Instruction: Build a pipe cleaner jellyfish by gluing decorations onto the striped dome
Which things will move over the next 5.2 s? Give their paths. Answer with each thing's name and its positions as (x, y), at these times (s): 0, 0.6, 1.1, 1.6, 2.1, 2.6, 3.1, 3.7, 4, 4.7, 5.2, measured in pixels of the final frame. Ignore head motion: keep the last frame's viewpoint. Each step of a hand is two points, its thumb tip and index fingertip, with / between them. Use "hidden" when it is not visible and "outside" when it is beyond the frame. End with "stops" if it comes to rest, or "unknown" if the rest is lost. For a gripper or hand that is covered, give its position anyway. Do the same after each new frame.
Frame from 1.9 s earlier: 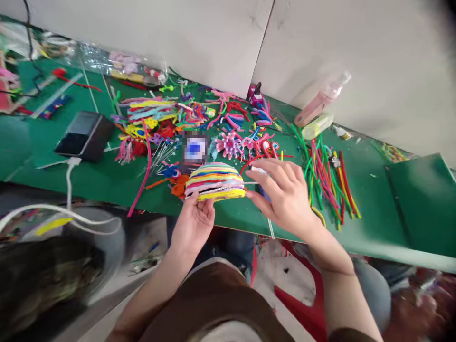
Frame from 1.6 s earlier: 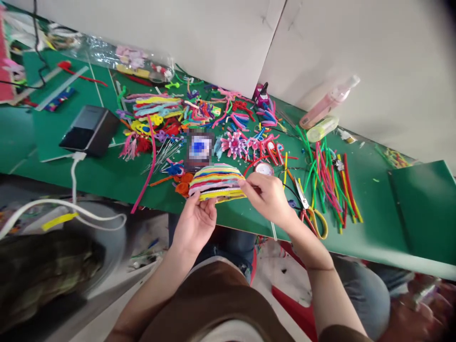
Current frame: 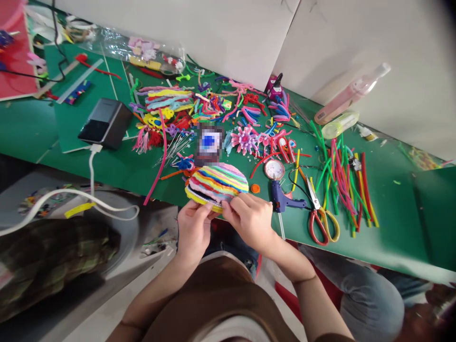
rainbow striped pipe cleaner dome: (217, 184) (219, 186) (228, 179) (230, 178) (228, 175) (232, 178) (230, 179) (226, 179) (226, 180) stops
blue hot glue gun: (281, 199) (281, 199) (281, 199) (281, 199) (281, 199) (281, 199) (281, 199) (281, 199) (286, 200) (263, 212) (262, 213)
string of pearl beads: (216, 202) (220, 204) (231, 198) (233, 198) (230, 196) (233, 197) (236, 196) (249, 208) (249, 209) (235, 209) (232, 205)
left hand: (217, 201)/(207, 202) (222, 204)/(215, 202) (233, 198)/(224, 191) (233, 197)/(226, 188) (235, 198)/(228, 188) (234, 196)/(228, 187) (233, 194)/(229, 185) (225, 193)/(222, 180) (226, 196)/(224, 187) (229, 203)/(228, 196) (233, 205)/(229, 197)
right hand: (224, 201)/(233, 214) (229, 200)/(238, 213) (239, 201)/(242, 206) (243, 202)/(248, 212) (242, 200)/(245, 211) (245, 197)/(246, 206) (247, 194)/(247, 203) (297, 208)/(285, 194) (293, 206)/(283, 194) (261, 214)/(264, 212) (267, 218)/(270, 217)

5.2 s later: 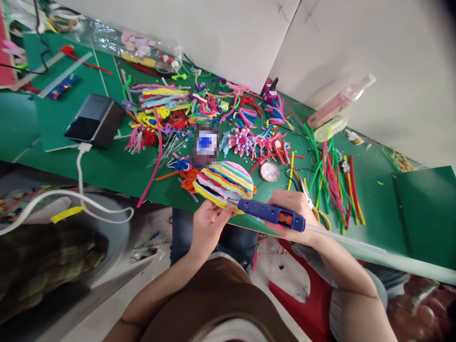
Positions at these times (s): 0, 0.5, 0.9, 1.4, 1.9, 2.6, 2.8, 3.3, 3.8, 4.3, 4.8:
rainbow striped pipe cleaner dome: (224, 184) (225, 185) (223, 184) (220, 183) (218, 182) (222, 175) (230, 180) (231, 182) (226, 184) stops
blue hot glue gun: (271, 214) (281, 216) (281, 215) (278, 214) (274, 214) (274, 203) stops
string of pearl beads: (232, 206) (236, 205) (236, 205) (237, 206) (237, 208) (237, 196) (248, 202) (245, 202) (238, 197) (232, 202) (228, 205)
left hand: (233, 206)/(228, 198) (231, 202)/(227, 195) (225, 200)/(220, 191) (218, 199)/(215, 190) (213, 198)/(210, 189) (209, 184)/(206, 178) (223, 189)/(218, 181) (225, 195)/(221, 188) (212, 189)/(214, 184) (209, 187)/(213, 185) (212, 191)/(211, 185)
right hand: (266, 219)/(269, 217) (273, 219)/(281, 222) (272, 219)/(280, 223) (272, 219)/(282, 224) (271, 218)/(283, 222) (283, 216)/(275, 195) (272, 216)/(275, 189) (269, 212)/(260, 213) (260, 198)/(258, 202) (249, 206)/(247, 213) (242, 207)/(246, 213)

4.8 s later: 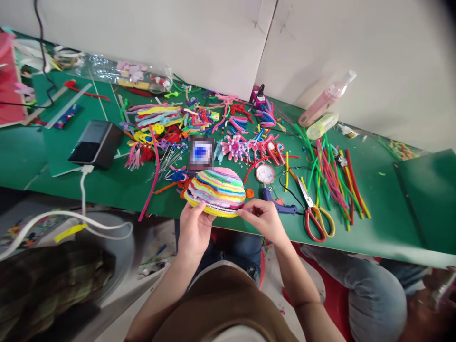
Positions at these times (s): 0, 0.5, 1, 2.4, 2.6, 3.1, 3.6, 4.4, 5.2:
rainbow striped pipe cleaner dome: (216, 191) (212, 190) (202, 188) (203, 188) (216, 185) (219, 184) stops
blue hot glue gun: (272, 202) (272, 202) (272, 202) (272, 202) (272, 202) (270, 205) (285, 211) (269, 200) (275, 197)
string of pearl beads: (222, 211) (218, 212) (207, 210) (203, 209) (216, 209) (224, 198) stops
left hand: (205, 199)/(205, 193) (206, 202)/(200, 188) (198, 205)/(198, 200) (208, 206)/(204, 204) (218, 202)/(213, 200) (212, 194)/(209, 193) (214, 191)/(212, 188) (218, 195)/(215, 194) (216, 194)/(214, 191)
right hand: (236, 211)/(242, 216) (232, 211)/(238, 215) (215, 209)/(222, 214) (208, 210)/(209, 213) (230, 207)/(227, 205) (285, 211)/(274, 202) (273, 214)/(277, 217) (267, 206)/(277, 209) (272, 205)/(281, 208)

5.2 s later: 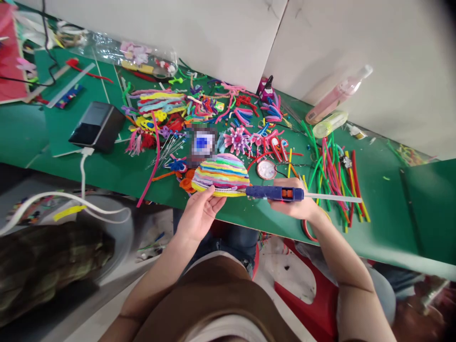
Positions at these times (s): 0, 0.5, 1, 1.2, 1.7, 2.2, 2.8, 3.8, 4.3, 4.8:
rainbow striped pipe cleaner dome: (222, 175) (222, 173) (222, 174) (221, 174) (222, 175) (221, 174) (221, 174) (240, 187) (241, 182) (236, 183)
string of pearl beads: (226, 190) (226, 187) (228, 190) (227, 190) (229, 191) (227, 190) (226, 189) (240, 192) (238, 191) (233, 188)
left hand: (215, 185)/(213, 182) (215, 182)/(213, 177) (218, 184)/(218, 179) (219, 184)/(217, 179) (222, 186)/(219, 182) (217, 184)/(216, 182) (217, 184)/(216, 182) (193, 143)/(201, 139) unknown
right hand: (271, 201)/(280, 204) (290, 202)/(276, 186) (240, 184)/(242, 187) (238, 186)/(240, 189) (243, 186)/(251, 190) (239, 197)/(235, 188) (237, 190)/(235, 188) (265, 185)/(260, 184) (259, 188)/(256, 187) (252, 191)/(253, 195)

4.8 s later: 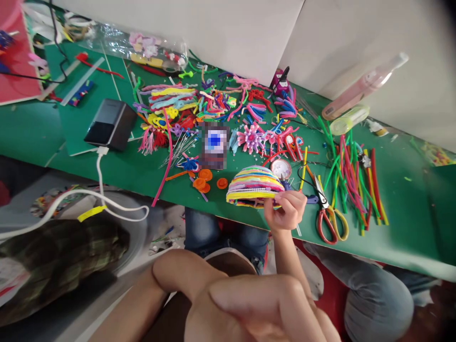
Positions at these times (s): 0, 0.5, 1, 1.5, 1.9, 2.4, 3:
rainbow striped pipe cleaner dome: (255, 186) (248, 188) (252, 192) (247, 189) (246, 192) (240, 193) (235, 196)
string of pearl beads: (252, 191) (240, 194) (234, 195) (229, 195) (224, 198) (218, 200) hidden
left hand: outside/(244, 322) (226, 194)/(237, 197) (249, 202)/(250, 203) (249, 203)/(247, 199) (245, 206)/(241, 200) (228, 207)/(224, 196) (222, 211)/(215, 202)
right hand: (271, 194)/(275, 200) (252, 212)/(255, 219) (249, 214)/(251, 210) (244, 210)/(247, 209) (259, 218)/(259, 207) (233, 219)/(239, 202) (221, 223)/(227, 210)

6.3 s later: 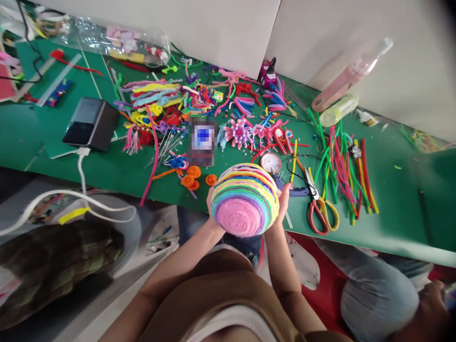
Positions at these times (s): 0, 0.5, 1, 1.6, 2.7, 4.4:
rainbow striped pipe cleaner dome: (244, 199) (249, 185) (247, 201) (248, 220) (239, 209) (255, 208)

